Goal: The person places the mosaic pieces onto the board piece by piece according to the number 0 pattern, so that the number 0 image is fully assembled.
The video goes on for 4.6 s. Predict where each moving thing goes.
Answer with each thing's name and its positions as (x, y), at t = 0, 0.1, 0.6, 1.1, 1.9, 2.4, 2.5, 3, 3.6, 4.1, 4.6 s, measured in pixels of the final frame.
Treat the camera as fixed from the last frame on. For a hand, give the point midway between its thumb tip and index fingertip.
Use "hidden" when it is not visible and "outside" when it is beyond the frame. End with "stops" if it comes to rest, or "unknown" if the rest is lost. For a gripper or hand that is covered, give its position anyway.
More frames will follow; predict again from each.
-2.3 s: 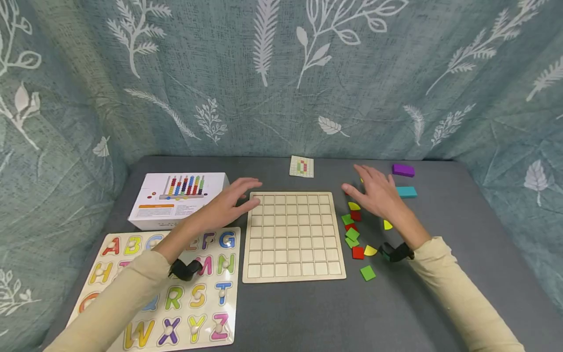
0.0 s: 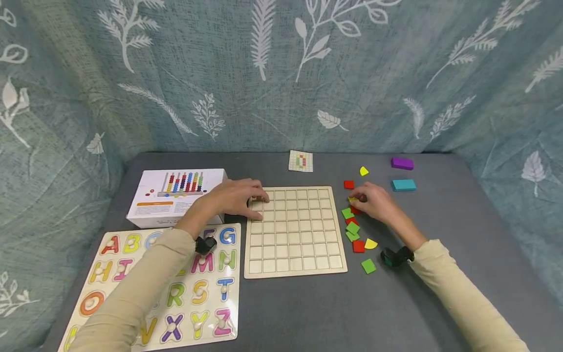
yellow quarter-circle mosaic piece: (350, 199) (351, 201) (353, 201) (354, 201) (353, 201) (325, 200) (316, 201) (286, 204) (280, 207) stops
right hand: (337, 201) (337, 201) (334, 203) (334, 202) (336, 203) (310, 203) (302, 204) (273, 206) (268, 207) stops

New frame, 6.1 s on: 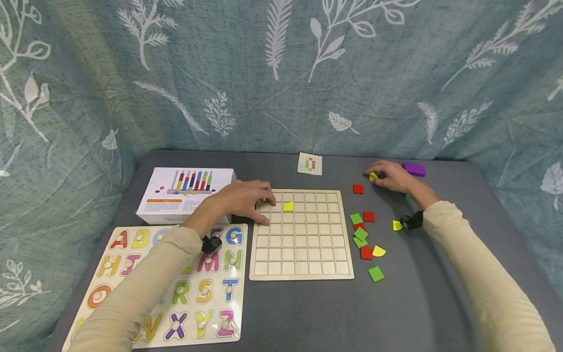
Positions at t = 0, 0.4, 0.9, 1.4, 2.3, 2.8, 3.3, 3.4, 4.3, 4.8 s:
yellow quarter-circle mosaic piece: (373, 177) (370, 179) (371, 180) (372, 179) (374, 176) (363, 174) (313, 203) (312, 204) stops
right hand: (355, 177) (355, 180) (356, 181) (357, 180) (359, 180) (345, 175) (299, 204) (296, 205) stops

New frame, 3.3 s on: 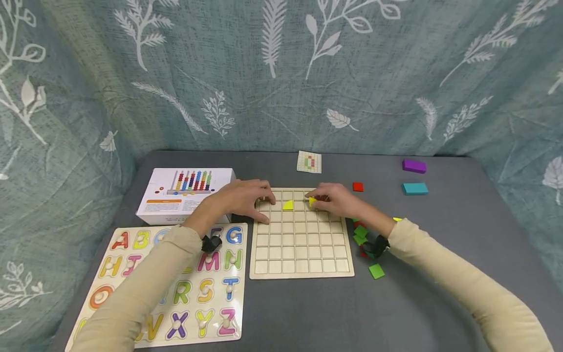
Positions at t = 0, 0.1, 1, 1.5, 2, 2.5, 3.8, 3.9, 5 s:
right hand: (298, 202) (295, 204) (295, 207) (295, 206) (295, 207) (300, 209) (357, 223) (356, 222) (347, 228)

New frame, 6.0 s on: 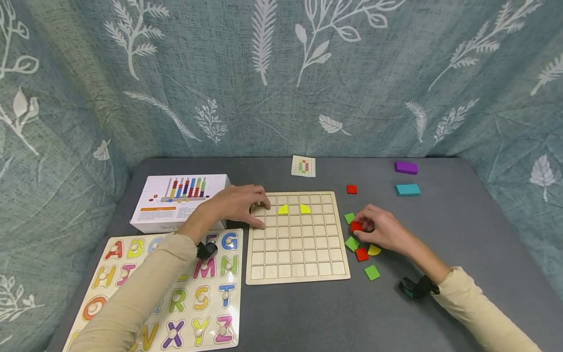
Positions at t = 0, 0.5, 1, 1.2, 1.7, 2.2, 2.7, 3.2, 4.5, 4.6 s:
red square mosaic piece: (356, 227) (331, 217) (305, 206) (297, 205) (292, 208) stops
right hand: (342, 227) (315, 218) (290, 206) (282, 208) (278, 210) (279, 210) (298, 203) (331, 201) (332, 192) (332, 192)

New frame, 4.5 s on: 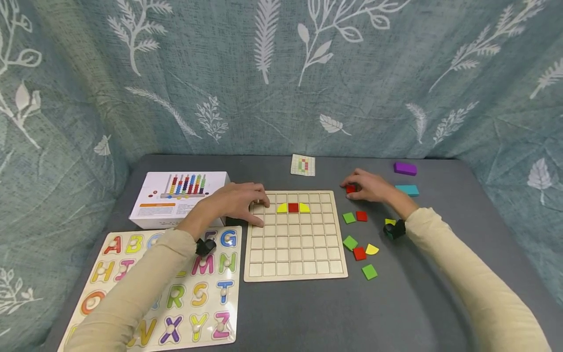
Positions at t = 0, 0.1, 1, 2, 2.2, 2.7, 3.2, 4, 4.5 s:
red square mosaic piece: (350, 189) (350, 189) (350, 189) (350, 189) (351, 189) (350, 190) (325, 207) (306, 218) (304, 218)
right hand: (332, 192) (331, 192) (332, 191) (332, 192) (332, 193) (334, 193) (310, 210) (291, 221) (294, 225)

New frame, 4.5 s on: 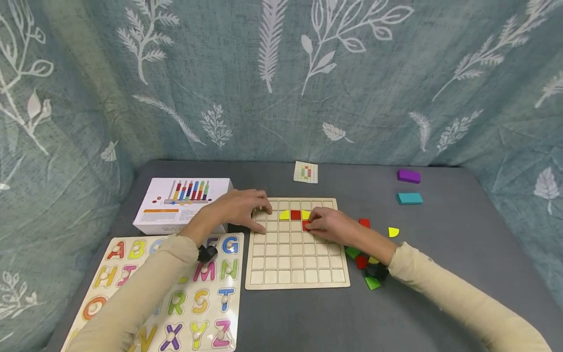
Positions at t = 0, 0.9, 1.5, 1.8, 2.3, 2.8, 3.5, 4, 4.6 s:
right hand: (297, 232) (347, 227) (346, 226) (347, 226) (347, 228) (346, 227) stops

